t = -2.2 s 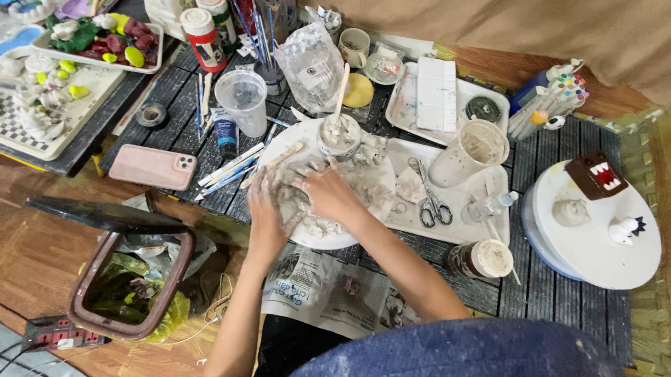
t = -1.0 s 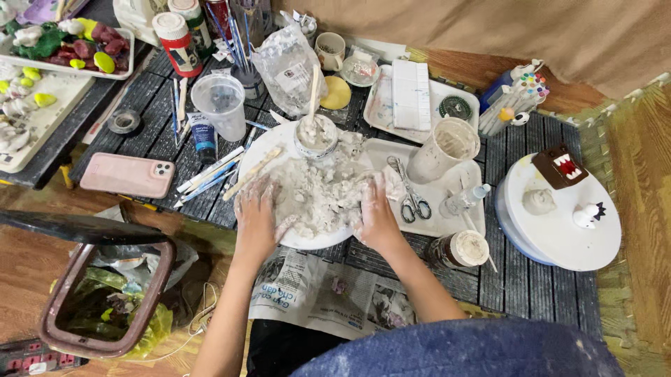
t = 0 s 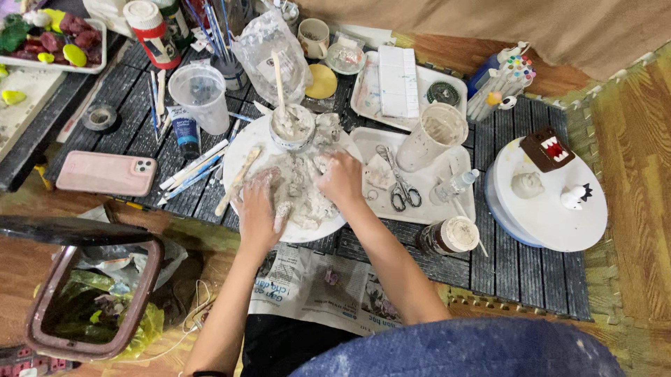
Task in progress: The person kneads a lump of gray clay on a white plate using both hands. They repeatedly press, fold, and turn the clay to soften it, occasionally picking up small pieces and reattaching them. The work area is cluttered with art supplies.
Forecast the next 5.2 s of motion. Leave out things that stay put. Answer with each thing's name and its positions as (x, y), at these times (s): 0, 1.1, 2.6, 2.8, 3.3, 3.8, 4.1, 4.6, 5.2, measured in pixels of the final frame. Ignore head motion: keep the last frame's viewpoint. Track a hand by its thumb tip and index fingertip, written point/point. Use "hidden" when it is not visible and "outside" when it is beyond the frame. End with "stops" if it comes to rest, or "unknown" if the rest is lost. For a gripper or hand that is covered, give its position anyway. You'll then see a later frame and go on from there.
gray clay lump: (304, 191) (324, 184) (325, 183) (325, 182) (317, 190) (274, 184) (270, 194) (295, 195) (297, 188)
small clay jar with wooden stick: (291, 127) (291, 127) (291, 127) (291, 127) (313, 136) (339, 149) (335, 155) (330, 141) (300, 127)
wooden sculpting tool: (238, 180) (238, 180) (238, 180) (238, 180) (239, 141) (287, 115) (281, 119) (261, 121) (231, 162)
left hand: (288, 208)/(265, 178) (310, 196)/(309, 180) (308, 190)/(313, 175) (310, 191)/(313, 175) (296, 200)/(299, 182) (268, 199)/(269, 182) (243, 187)/(239, 171) (269, 208)/(256, 182) (290, 212)/(273, 185)
right hand: (311, 169)/(317, 157) (338, 193)/(339, 158) (326, 190)/(336, 168) (323, 183)/(333, 163) (333, 184)/(339, 162) (272, 188)/(278, 184) (280, 189)/(281, 181) (302, 217)/(325, 180) (303, 179)/(304, 160)

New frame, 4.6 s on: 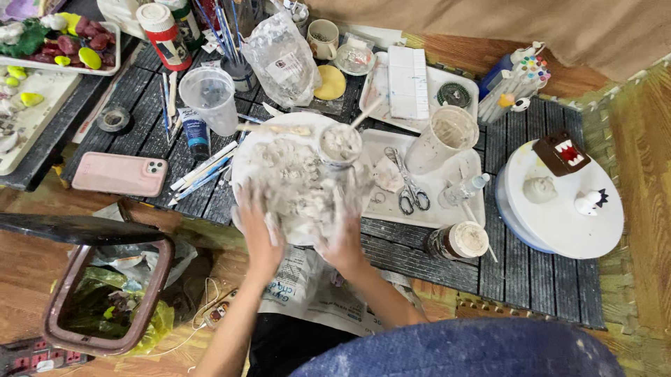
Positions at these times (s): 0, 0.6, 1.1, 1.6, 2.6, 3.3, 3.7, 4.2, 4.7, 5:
gray clay lump: (301, 197) (303, 189) (302, 195) (322, 190) (294, 203) (331, 193) (323, 202) (294, 216) (279, 208) (287, 210)
small clay jar with wooden stick: (340, 146) (308, 129) (300, 133) (300, 133) (300, 133) (300, 133) (300, 133) (300, 133) (312, 133) (308, 132)
wooden sculpting tool: (275, 129) (241, 165) (240, 183) (240, 183) (240, 183) (240, 183) (240, 183) (240, 183) (244, 167) (247, 176)
left hand: (276, 210)/(262, 183) (295, 213)/(279, 186) (296, 217)/(278, 190) (305, 231)/(287, 197) (294, 238)/(275, 204) (326, 216)/(324, 198) (320, 202)/(309, 199) (277, 209)/(279, 182) (277, 227)/(261, 199) (280, 227)/(271, 203)
right hand: (308, 218)/(331, 182) (308, 180)/(310, 161) (303, 184)/(305, 168) (357, 175)/(370, 161) (291, 213)/(300, 175) (353, 200)/(356, 185) (348, 206)/(346, 194) (290, 234)/(291, 200) (309, 203)/(283, 186) (316, 216)/(295, 197)

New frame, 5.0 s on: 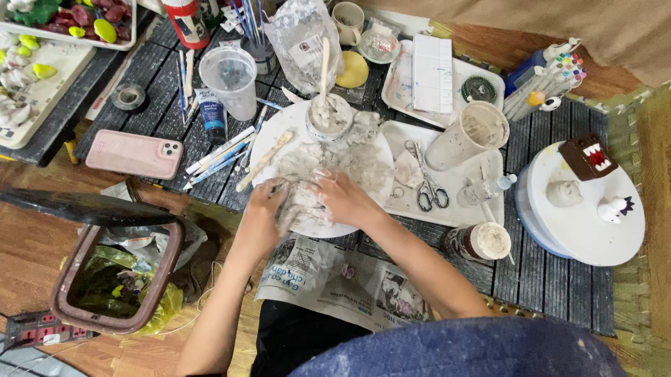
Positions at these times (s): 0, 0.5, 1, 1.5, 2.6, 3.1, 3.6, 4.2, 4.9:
gray clay lump: (302, 197) (320, 198) (325, 194) (328, 187) (332, 187) (335, 180) (349, 187) (347, 182) (334, 178)
small clay jar with wooden stick: (329, 118) (311, 120) (321, 122) stops
wooden sculpting tool: (264, 160) (266, 185) (288, 194) stops
left hand: (295, 214)/(287, 189) (304, 203)/(305, 186) (319, 222)/(310, 189) (325, 216)/(311, 183) (318, 211)/(316, 189) (321, 206)/(315, 190) (353, 198)/(340, 164) (338, 196)/(337, 176) (328, 228)/(311, 180)
right hand: (330, 205)/(309, 184) (330, 212)/(325, 184) (350, 198)/(337, 176) (359, 181)/(347, 148) (340, 203)/(342, 178) (350, 190)/(345, 186) (360, 195)/(363, 172) (354, 188)/(353, 174) (344, 185)/(355, 139)

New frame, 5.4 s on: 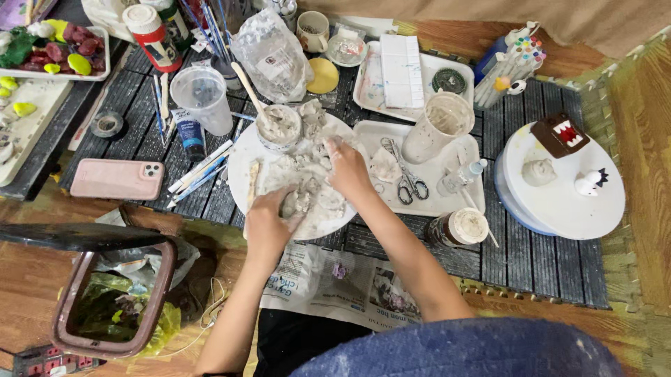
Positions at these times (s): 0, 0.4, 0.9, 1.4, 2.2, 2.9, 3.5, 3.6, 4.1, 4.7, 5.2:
gray clay lump: (306, 188) (305, 184) (330, 177) (298, 187) (291, 190) (303, 183) (299, 183) (297, 185) (283, 196) (292, 194) (302, 193)
left hand: (302, 213)/(294, 186) (294, 203)/(281, 177) (317, 194)/(313, 159) (273, 227)/(251, 192) (262, 215)/(246, 190) (272, 212)/(252, 189) (272, 218)/(252, 195) (271, 218)/(252, 195) (274, 217)/(256, 194) (273, 222)/(257, 198) (278, 219)/(260, 199)
right hand: (325, 167)/(324, 138) (322, 152)/(332, 134) (366, 152)/(368, 138) (286, 187)/(304, 150) (294, 202)/(292, 165) (325, 166)/(328, 156) (321, 161)/(346, 125) (308, 176)/(310, 158) (293, 177)/(283, 168) (305, 217)/(300, 171) (317, 138)/(323, 103)

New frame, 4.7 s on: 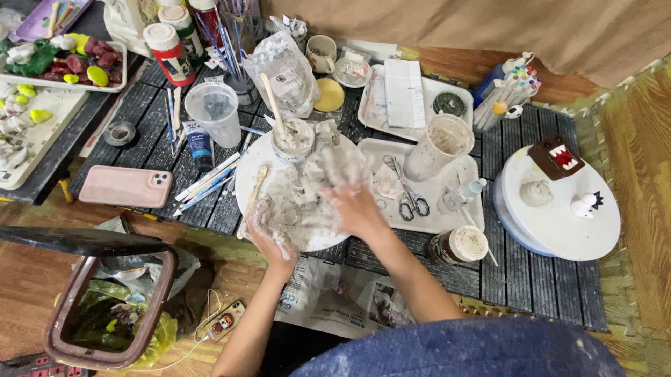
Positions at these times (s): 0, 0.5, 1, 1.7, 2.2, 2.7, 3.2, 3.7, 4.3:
gray clay lump: (300, 201) (309, 200) (315, 200) (305, 205) stops
right hand: (311, 225)/(307, 180) (324, 150)/(331, 118) (361, 166)/(360, 144) (352, 209)/(345, 176) (338, 191)/(333, 185) (337, 197)/(336, 181) (349, 190)/(342, 186) (339, 196)/(339, 184) (343, 200)/(348, 180)

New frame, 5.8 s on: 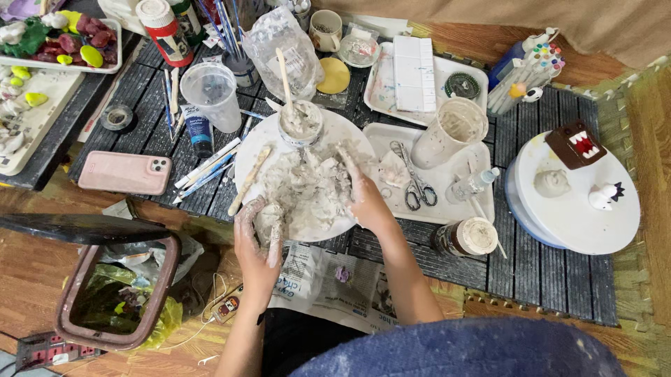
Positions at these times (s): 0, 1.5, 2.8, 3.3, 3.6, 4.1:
gray clay lump: (306, 197) (311, 199) (232, 210) (242, 212) (240, 209) (286, 199)
left hand: (277, 227)/(261, 205) (313, 198)/(302, 183) (214, 215)/(228, 202) (233, 213)/(234, 203) (230, 211)/(235, 203) (285, 223)/(273, 197)
right hand: (344, 197)/(346, 153) (320, 180)/(316, 177) (322, 170)/(315, 144) (288, 180)/(288, 164) (288, 183)/(292, 168) (331, 175)/(332, 156)

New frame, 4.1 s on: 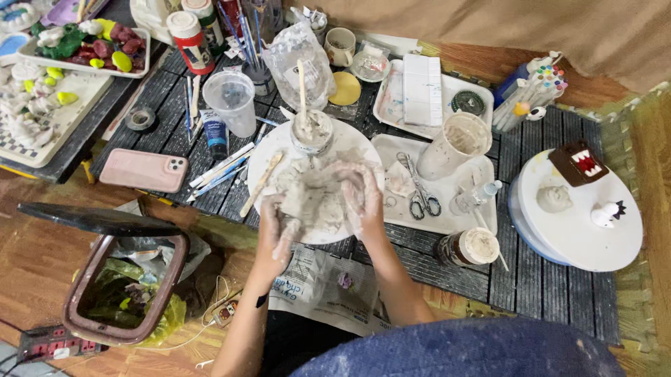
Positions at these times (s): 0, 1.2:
gray clay lump: (298, 199) (339, 204)
left hand: (296, 222)/(285, 198) (332, 190)/(334, 190)
right hand: (342, 179)/(343, 161) (347, 192)/(340, 187)

